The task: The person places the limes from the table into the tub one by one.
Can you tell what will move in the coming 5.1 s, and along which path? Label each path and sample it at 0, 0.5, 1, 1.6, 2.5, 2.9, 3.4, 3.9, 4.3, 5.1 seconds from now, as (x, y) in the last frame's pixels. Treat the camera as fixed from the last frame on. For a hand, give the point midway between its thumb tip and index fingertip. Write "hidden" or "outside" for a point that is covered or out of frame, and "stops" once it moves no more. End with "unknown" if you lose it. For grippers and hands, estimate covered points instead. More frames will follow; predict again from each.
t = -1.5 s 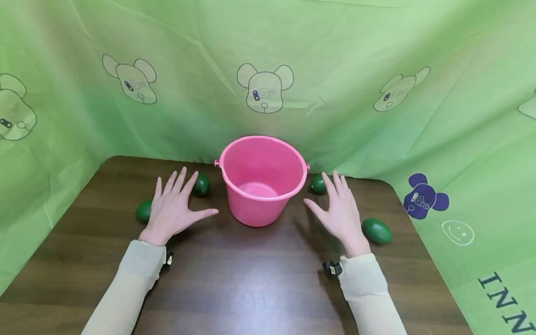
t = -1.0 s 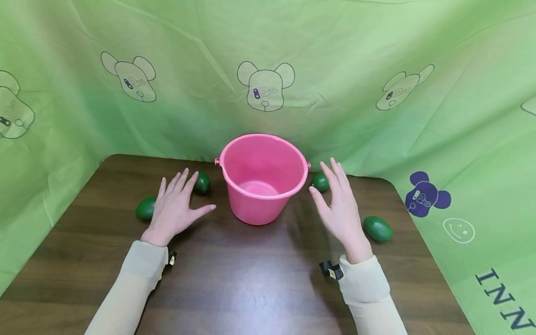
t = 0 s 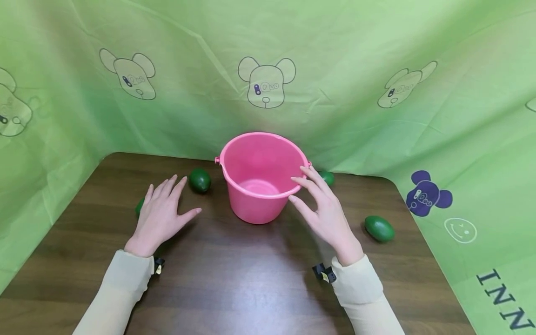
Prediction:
pink plastic tub: (261, 176) (262, 175) (262, 183) (258, 202) (251, 221) (250, 220) (252, 220) (255, 218) stops
green lime: (142, 208) (142, 208) (158, 205) (161, 202) (170, 172) (167, 167) (170, 170) (175, 171) (180, 170) (181, 165)
left hand: (207, 193) (187, 200) (175, 205) (178, 199) (187, 169) (186, 166) (188, 167) (195, 172) (200, 175) (211, 181)
right hand: (305, 189) (305, 192) (304, 204) (300, 232) (300, 248) (299, 233) (301, 231) (304, 229) (301, 225) (302, 225)

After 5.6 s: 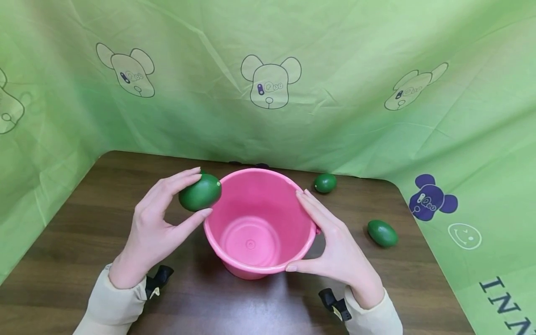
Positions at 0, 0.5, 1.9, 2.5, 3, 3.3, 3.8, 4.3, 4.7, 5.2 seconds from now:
green lime: (200, 193) (206, 197) (225, 210) (235, 221) (238, 225) (239, 226) (238, 224) (240, 255) stops
left hand: (218, 193) (226, 198) (244, 214) (255, 223) (259, 229) (259, 229) (261, 230) (261, 229) (254, 222) (248, 217)

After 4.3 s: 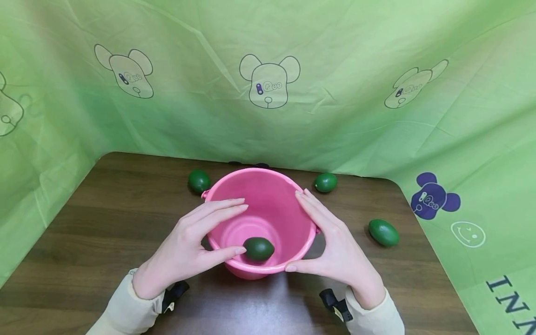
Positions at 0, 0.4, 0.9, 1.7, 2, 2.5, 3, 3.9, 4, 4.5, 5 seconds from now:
left hand: (261, 229) (253, 222) (247, 217) (239, 206) (235, 205) (228, 199) (218, 190) (208, 179) (207, 178) (203, 172) (201, 170)

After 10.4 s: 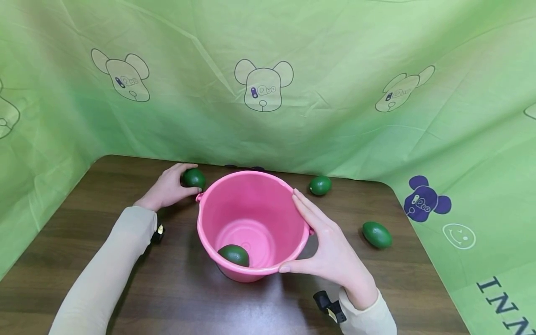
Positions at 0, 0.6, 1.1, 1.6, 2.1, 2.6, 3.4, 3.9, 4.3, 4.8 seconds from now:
green lime: (193, 180) (193, 178) (193, 177) (195, 174) (197, 171) (196, 169) (196, 165) (194, 159) stops
left hand: (213, 176) (212, 176) (212, 176) (214, 173) (216, 172) (215, 169) (213, 163) (212, 159) stops

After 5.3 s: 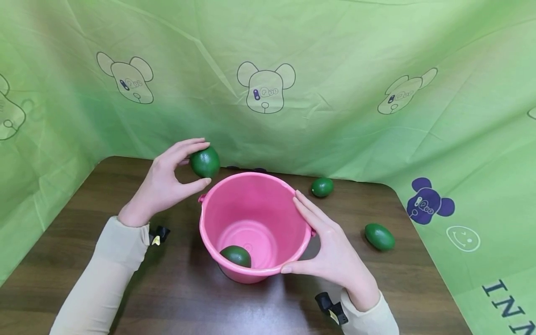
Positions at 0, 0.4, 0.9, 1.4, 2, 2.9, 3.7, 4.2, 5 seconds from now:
green lime: (204, 161) (207, 163) (212, 167) (216, 171) (220, 176) (225, 185) (227, 189) (228, 195) (231, 201)
left hand: (223, 164) (226, 166) (230, 170) (233, 175) (237, 181) (243, 190) (245, 194) (246, 198) (248, 204)

